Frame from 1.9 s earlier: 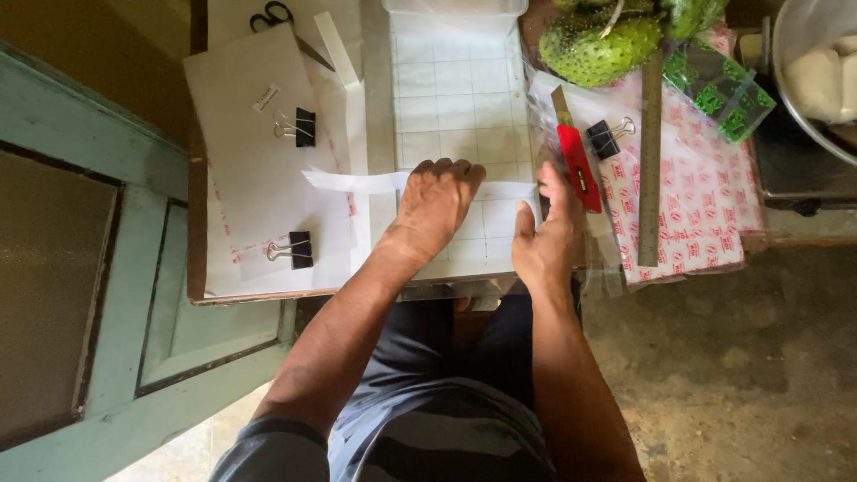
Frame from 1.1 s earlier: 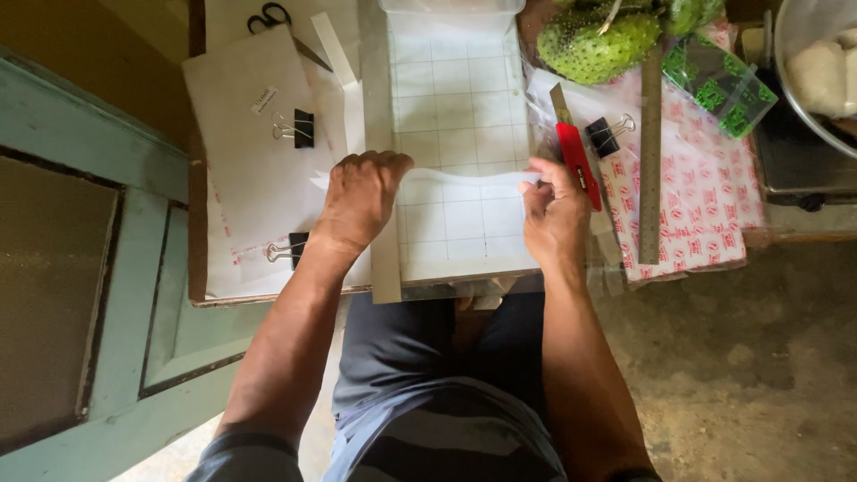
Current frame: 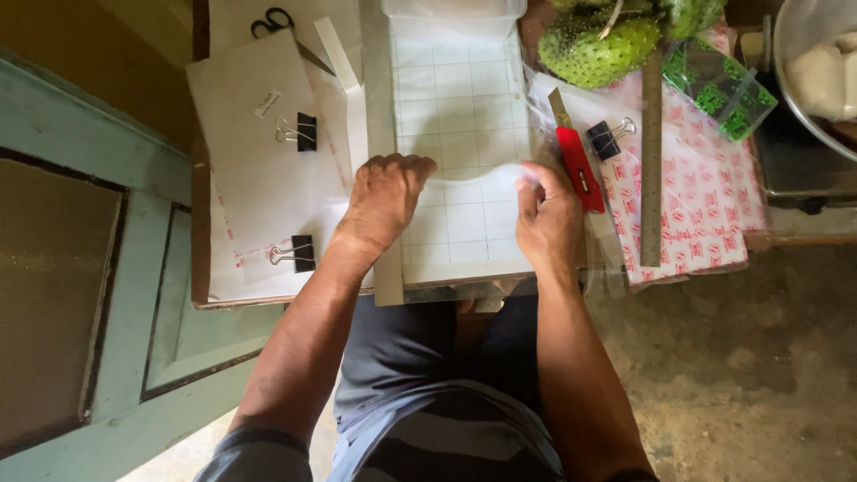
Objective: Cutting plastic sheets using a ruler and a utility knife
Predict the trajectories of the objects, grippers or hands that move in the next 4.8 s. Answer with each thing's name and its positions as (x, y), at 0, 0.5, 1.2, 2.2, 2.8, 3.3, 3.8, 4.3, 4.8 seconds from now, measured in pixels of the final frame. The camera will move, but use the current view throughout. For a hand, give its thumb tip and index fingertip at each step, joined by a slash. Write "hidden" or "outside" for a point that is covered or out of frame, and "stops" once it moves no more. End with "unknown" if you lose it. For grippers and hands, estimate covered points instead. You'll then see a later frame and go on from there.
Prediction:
translucent plastic strip: (442, 179) (434, 175) (425, 187) (398, 190) (404, 186) (392, 180) (353, 167) (358, 170) (352, 175)
left hand: (419, 183)/(420, 185) (377, 189)/(385, 188) (363, 167)/(367, 105) (302, 143)/(316, 136) (371, 145)/(380, 140) (404, 165)/(413, 151) (252, 131)/(267, 116) (273, 131)/(290, 116) (269, 131)/(279, 112)
right hand: (523, 182)/(523, 163) (543, 165)/(540, 157) (514, 198)/(511, 202) (507, 218)/(513, 211) (445, 236)/(461, 221) (452, 235)/(450, 228) (480, 241)/(593, 187) (457, 268)/(570, 184) (487, 285)/(562, 183)

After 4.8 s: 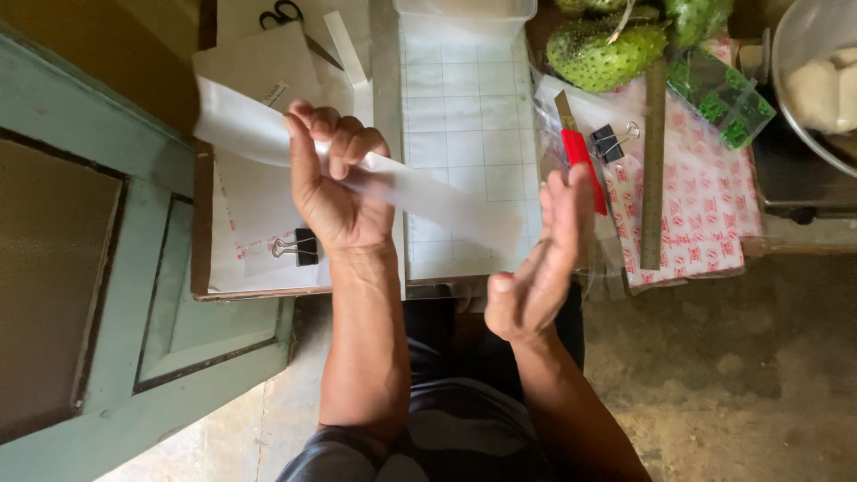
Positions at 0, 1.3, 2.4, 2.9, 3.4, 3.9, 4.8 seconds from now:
translucent plastic strip: (364, 169) (294, 188) (291, 182) (289, 183) (297, 186) (380, 170) (426, 190)
left hand: (284, 122)/(294, 102) (233, 170)/(239, 148) (245, 170)/(241, 139) (247, 171)/(239, 129) (257, 168)/(242, 127) (324, 163)/(327, 150) (353, 217)/(362, 206)
right hand: (499, 280)/(576, 182) (485, 332)/(471, 258) (435, 304)/(476, 237) (419, 309)/(454, 230) (447, 275)/(445, 249) (512, 204)/(502, 195) (518, 187)/(527, 159)

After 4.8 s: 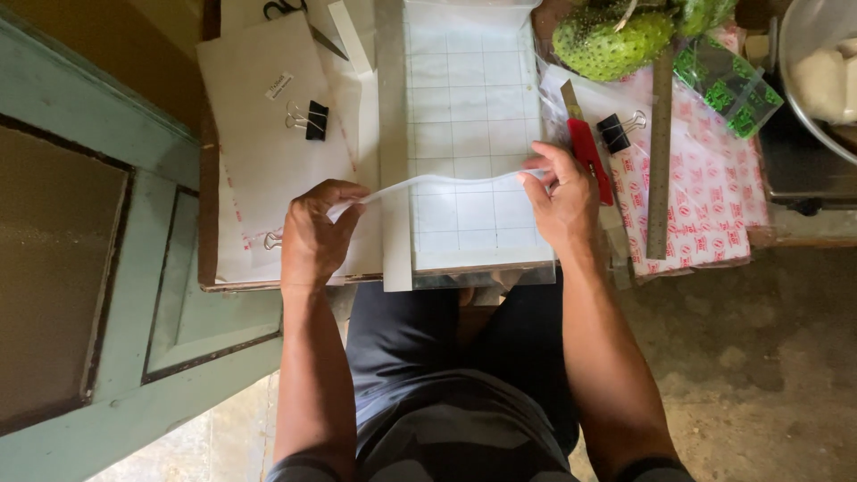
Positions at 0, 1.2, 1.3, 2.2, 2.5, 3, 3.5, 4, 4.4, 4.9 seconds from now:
translucent plastic strip: (431, 179) (406, 172) (405, 173) (421, 174) (423, 178) (446, 194) (463, 198) (499, 211) (514, 216) (520, 224)
black binder clip: (616, 131) (616, 131) (616, 131) (616, 131) (616, 131) (613, 131) (642, 108) (649, 113) (584, 109) (582, 117)
left hand: (359, 207)/(368, 195) (367, 142)/(364, 114) (366, 143)/(366, 117) (440, 156)/(446, 132) (431, 155)/(440, 136) (461, 173)/(470, 151) (491, 184)/(505, 167) (531, 216)/(545, 190) (548, 233)/(559, 205) (552, 238)/(563, 212)
right hand: (523, 176)/(532, 147) (512, 205)/(520, 184) (513, 205)/(527, 175) (471, 230)/(490, 172) (497, 217)/(531, 160) (636, 113)/(637, 120) (669, 94)/(669, 108) (700, 76)/(660, 93) (614, 93)/(619, 60) (616, 82)/(627, 75)

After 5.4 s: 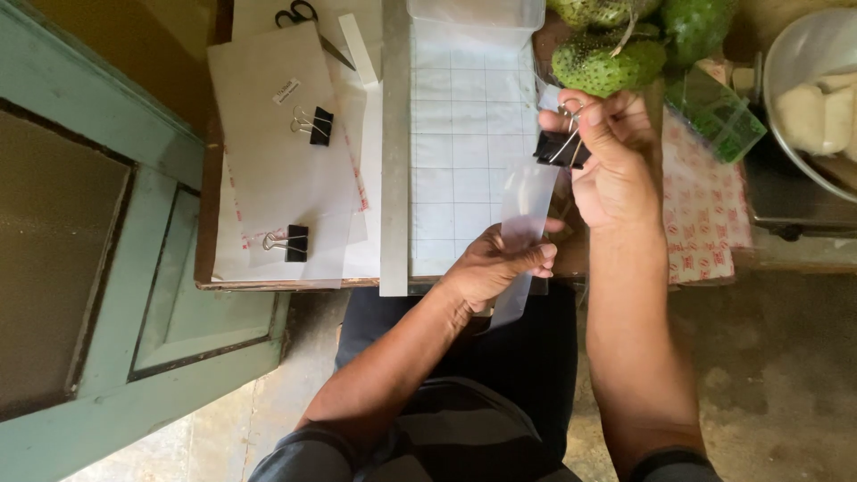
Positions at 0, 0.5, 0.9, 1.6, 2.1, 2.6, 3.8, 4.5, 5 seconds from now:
translucent plastic strip: (522, 238) (522, 242) (515, 242) (497, 249) (459, 197) (431, 162) (438, 183) stops
black binder clip: (562, 146) (542, 154) (534, 153) (492, 178) (380, 131) (342, 153) (330, 171) (326, 179) (323, 182)
metal ruler: (653, 161) (653, 161) (653, 161) (653, 161) (653, 161) (653, 161) (649, 156) (655, 159) (672, 170)
left hand: (552, 251)/(561, 227) (553, 257)/(560, 234) (549, 257)/(556, 233) (520, 191)/(506, 155) (400, 130)/(379, 122) (364, 149)/(315, 131) (325, 169)/(319, 178) (322, 172)/(310, 176) (322, 174)/(308, 180)
right hand: (587, 113)/(598, 113) (566, 117)/(580, 119) (557, 118)/(572, 121) (504, 164)/(523, 97) (463, 230)/(459, 203) (506, 172)/(505, 151) (632, 226)/(658, 209) (663, 242)/(677, 210) (679, 263)/(693, 238)

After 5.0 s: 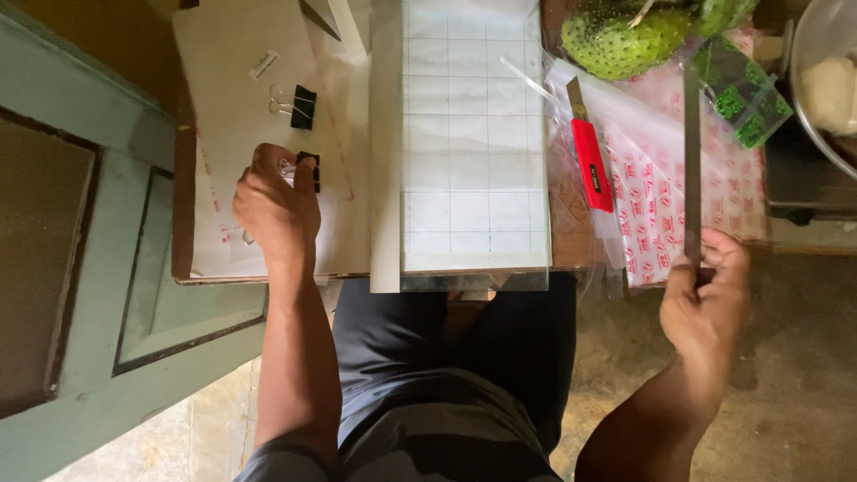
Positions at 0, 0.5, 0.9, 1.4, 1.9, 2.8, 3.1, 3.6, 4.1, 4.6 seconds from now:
translucent plastic strip: hidden hidden hidden hidden hidden (531, 154) (567, 148) (681, 131) (506, 88) (476, 160)
black binder clip: (305, 171) (304, 173) (306, 174) (306, 171) (306, 172) (306, 172) (306, 171) (312, 169) (330, 182) (318, 183)
metal ruler: (692, 163) (727, 155) (624, 151) (496, 159) (472, 172) stops
left hand: (305, 160)/(289, 168) (301, 161)/(290, 166) (308, 162)/(292, 164) (307, 162)/(294, 162) (307, 163)/(295, 162) (307, 165)/(295, 164) (312, 166)/(293, 162) (318, 170)/(298, 174) (326, 173)/(320, 172) (327, 165)/(313, 172)
right hand: (691, 261)/(707, 234) (682, 267)/(707, 241) (602, 266)/(634, 230) (501, 250)/(503, 213) (540, 206)/(540, 163) (576, 166)/(587, 148) (657, 155)/(653, 142) outside/(804, 122) (632, 80)/(637, 78) (580, 147)/(577, 141)

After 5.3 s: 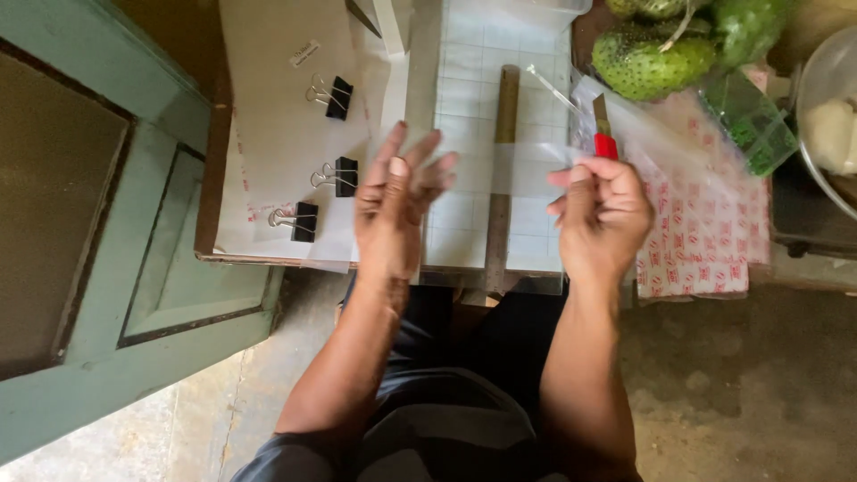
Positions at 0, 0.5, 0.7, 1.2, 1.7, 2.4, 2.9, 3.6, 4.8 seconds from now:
translucent plastic strip: (489, 166) (445, 183) (443, 182) (446, 180) (449, 178) (447, 177) (442, 179) (445, 174) (450, 171)
black binder clip: (343, 177) (343, 177) (343, 177) (343, 177) (343, 177) (343, 177) (343, 177) (348, 161) (349, 138)
metal ruler: (502, 178) (502, 178) (502, 171) (529, 167) (597, 154) (591, 127) (573, 150) stops
left hand: (398, 161)/(403, 125) (365, 167)/(372, 148) (364, 168)/(372, 150) (362, 164)/(369, 145) (381, 159)/(385, 141) (397, 176)/(374, 158) (349, 184)/(331, 162) (332, 168)/(332, 170) (334, 135)/(295, 136)
right hand: (583, 168)/(581, 161) (476, 258)/(496, 217) (468, 297)/(472, 250) (536, 288)/(529, 266) (641, 259)/(633, 235) (616, 242)/(603, 216) (483, 209)/(468, 187) (417, 188)/(412, 139) (434, 170)/(431, 169)

